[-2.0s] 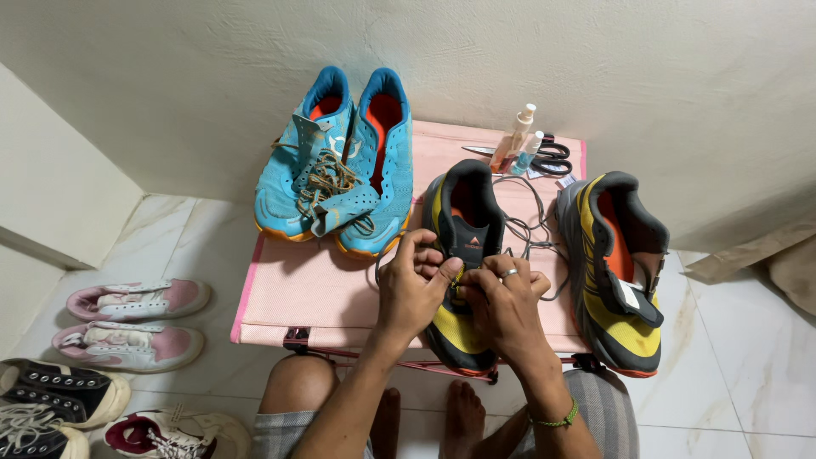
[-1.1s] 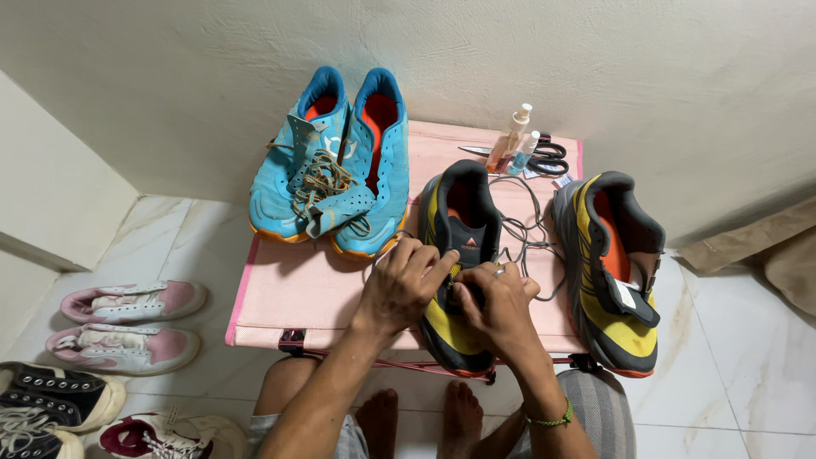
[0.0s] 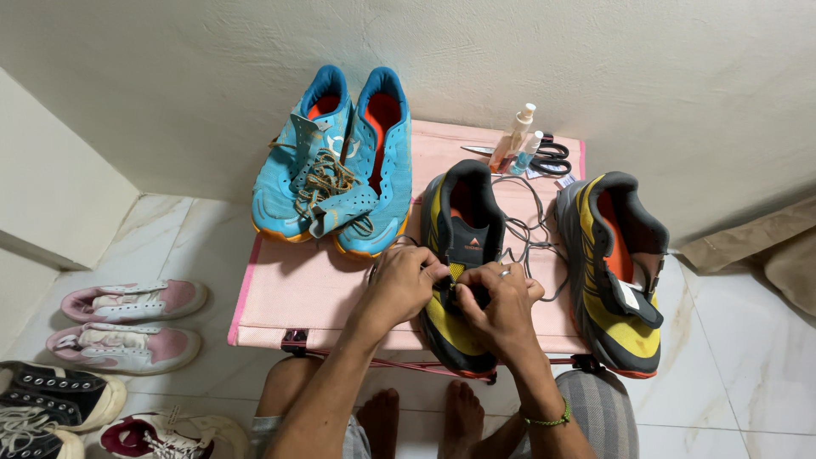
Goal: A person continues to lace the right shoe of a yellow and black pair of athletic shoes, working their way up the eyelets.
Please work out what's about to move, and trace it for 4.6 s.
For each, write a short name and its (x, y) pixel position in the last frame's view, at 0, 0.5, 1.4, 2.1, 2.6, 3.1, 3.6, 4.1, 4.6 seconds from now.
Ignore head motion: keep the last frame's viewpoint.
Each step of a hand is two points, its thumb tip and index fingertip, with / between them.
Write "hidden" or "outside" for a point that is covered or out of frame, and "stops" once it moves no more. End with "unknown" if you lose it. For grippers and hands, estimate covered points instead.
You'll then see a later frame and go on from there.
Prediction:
right hand: (458, 290)/(460, 285) (457, 290)/(461, 286) (460, 284)/(460, 282) (456, 286)/(459, 286) (455, 286)/(458, 281) (454, 285)/(457, 285) (484, 291)/(480, 268) (473, 296)/(478, 281) (468, 287)/(470, 285)

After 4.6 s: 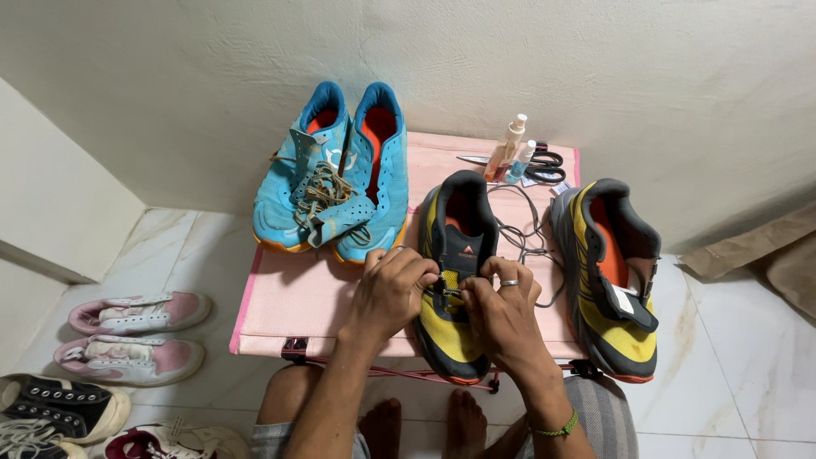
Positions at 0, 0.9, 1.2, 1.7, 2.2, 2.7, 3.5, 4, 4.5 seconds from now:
left hand: (441, 276)/(435, 272) (436, 280)/(434, 273) (435, 273)/(430, 273) (434, 276)/(428, 277) (421, 270)/(425, 267) (431, 281)/(426, 275) (386, 260)/(384, 253) (390, 257)/(386, 248) (428, 256)/(427, 237)
right hand: (465, 293)/(466, 291) (452, 296)/(457, 290) (452, 297)/(459, 288) (477, 310)/(485, 278) (489, 289)/(482, 280) (504, 278)/(497, 266) (538, 260)/(534, 254) (539, 261)/(537, 246) (534, 245)/(541, 228)

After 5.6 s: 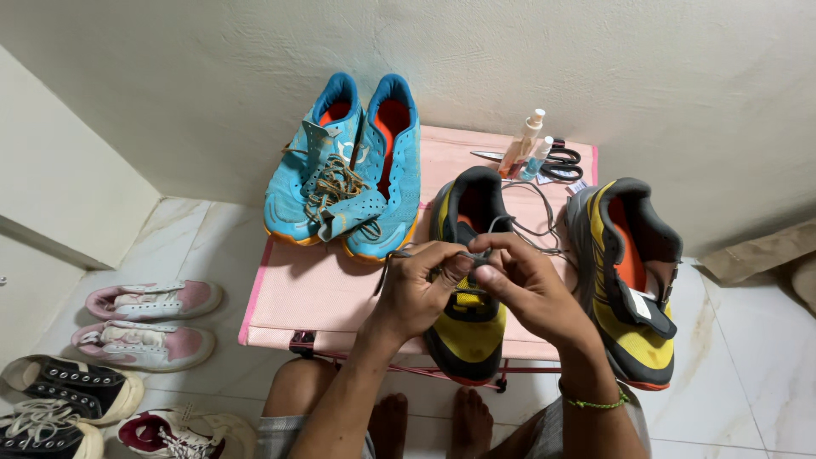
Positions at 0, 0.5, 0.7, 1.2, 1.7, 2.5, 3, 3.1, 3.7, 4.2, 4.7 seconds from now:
dark gray shoelace: (472, 261) (464, 260) (461, 269) (451, 269) (466, 267) (483, 287) (483, 279) (483, 277) (483, 297) (467, 291) (425, 275)
left hand: (469, 255)/(477, 256) (428, 256)/(429, 256) (410, 247)/(413, 249) (420, 259)/(426, 262) (414, 263)/(408, 270) (432, 280)/(429, 264) (437, 276)/(438, 269) (424, 265)/(426, 262) (454, 284)/(454, 286) (439, 286)/(446, 273) (352, 233)/(336, 206)
right hand: (481, 271)/(473, 244) (509, 259)/(508, 249) (529, 269)/(519, 258) (472, 310)/(466, 280) (559, 251)/(565, 235) (611, 251)/(654, 262) (615, 255)/(654, 263) (634, 251)/(667, 266) (568, 266)/(607, 269) (624, 259)/(633, 256) (475, 289)/(469, 281)

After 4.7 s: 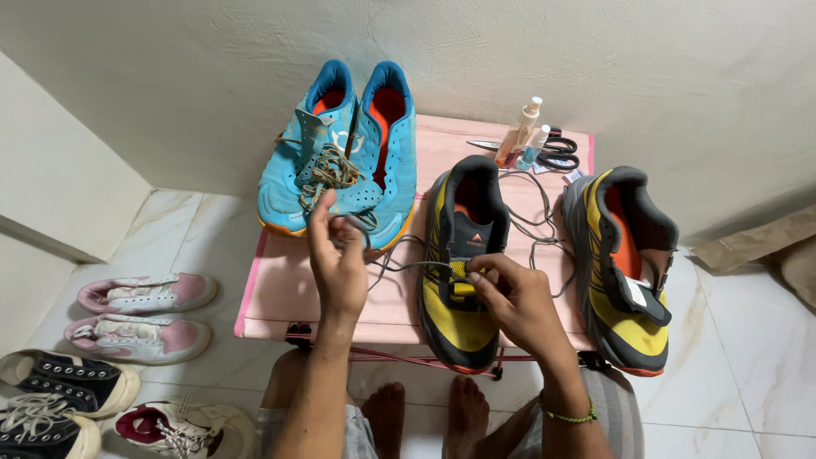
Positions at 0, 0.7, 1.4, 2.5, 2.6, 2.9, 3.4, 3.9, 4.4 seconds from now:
dark gray shoelace: (423, 264) (445, 264) (451, 242) (482, 272) (480, 271) (489, 284) (471, 283) (473, 292) (476, 271)
left hand: (350, 222)/(334, 195) (436, 267)/(424, 264) (356, 231)/(343, 261) (478, 269)/(488, 239) (479, 267)/(488, 238) (477, 264)/(490, 258) (449, 240)/(453, 231) (478, 242)/(477, 234) (460, 230)/(469, 221)
right hand: (474, 278)/(468, 270) (448, 278)/(459, 250) (537, 247)/(531, 252) (482, 288)/(482, 261) (479, 279)/(479, 267) (543, 247)/(532, 254) (496, 255)/(501, 237) (486, 251)/(482, 238) (497, 255)/(491, 246)

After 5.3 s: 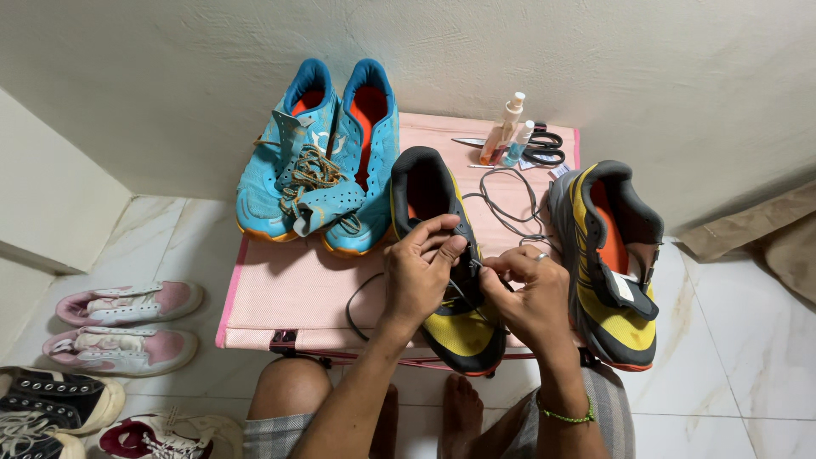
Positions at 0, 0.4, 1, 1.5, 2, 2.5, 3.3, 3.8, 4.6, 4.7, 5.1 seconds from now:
dark gray shoelace: (467, 275) (467, 272) (462, 284) (458, 285) (463, 268) (466, 273) (478, 272) (491, 279) (490, 287) stops
left hand: (463, 236)/(457, 219) (463, 235)/(455, 220) (467, 235)/(450, 220) (456, 235)/(447, 222) (459, 238)/(453, 225) (462, 238)/(456, 227) (471, 256)/(477, 231) (487, 268)/(476, 262) (482, 268)/(477, 268) (478, 268)/(476, 267) (483, 268)/(481, 262)
right hand: (482, 270)/(483, 263) (484, 264)/(484, 264) (478, 260)/(477, 262) (474, 260)/(471, 260) (468, 260)/(474, 266) (478, 262)/(481, 262) (480, 256)/(477, 257) (489, 254)/(487, 242) (489, 258)/(485, 246) (497, 255)/(498, 233) (488, 263)/(486, 260)

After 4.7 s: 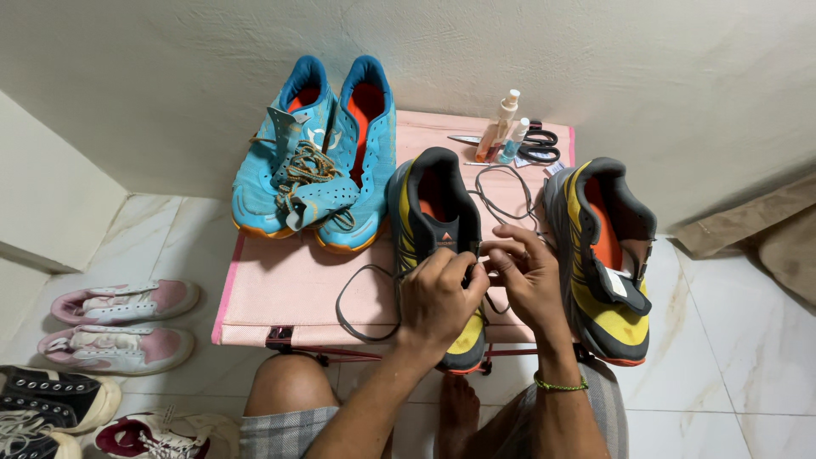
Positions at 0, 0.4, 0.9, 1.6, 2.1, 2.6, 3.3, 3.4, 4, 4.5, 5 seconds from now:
yellow and black athletic shoe: (440, 259) (442, 259) (443, 258) (462, 230) (464, 239) (463, 250) (451, 261) (452, 261) (453, 267) stops
dark gray shoelace: (486, 282) (485, 283) (473, 268) (435, 235) (465, 263) (447, 271) (445, 275) (442, 277) (439, 283) (440, 287) (431, 283)
left hand: (473, 264)/(472, 263) (478, 263)/(476, 258) (461, 253)/(467, 242) (497, 282)/(496, 253) (466, 289)/(465, 251) (455, 263)/(457, 258) (450, 268)/(452, 266) (448, 271)/(451, 268) (458, 281)/(455, 281) (457, 277)/(454, 280) (442, 285)/(447, 279)
right hand: (492, 251)/(494, 229) (484, 259)/(482, 256) (479, 255)/(480, 260) (510, 242)/(509, 242) (470, 249)/(474, 260) (483, 265)/(483, 258) (471, 266)/(474, 254) (471, 268)/(474, 259) (469, 279)/(465, 272) (465, 283)/(461, 277) (464, 290)/(461, 284)

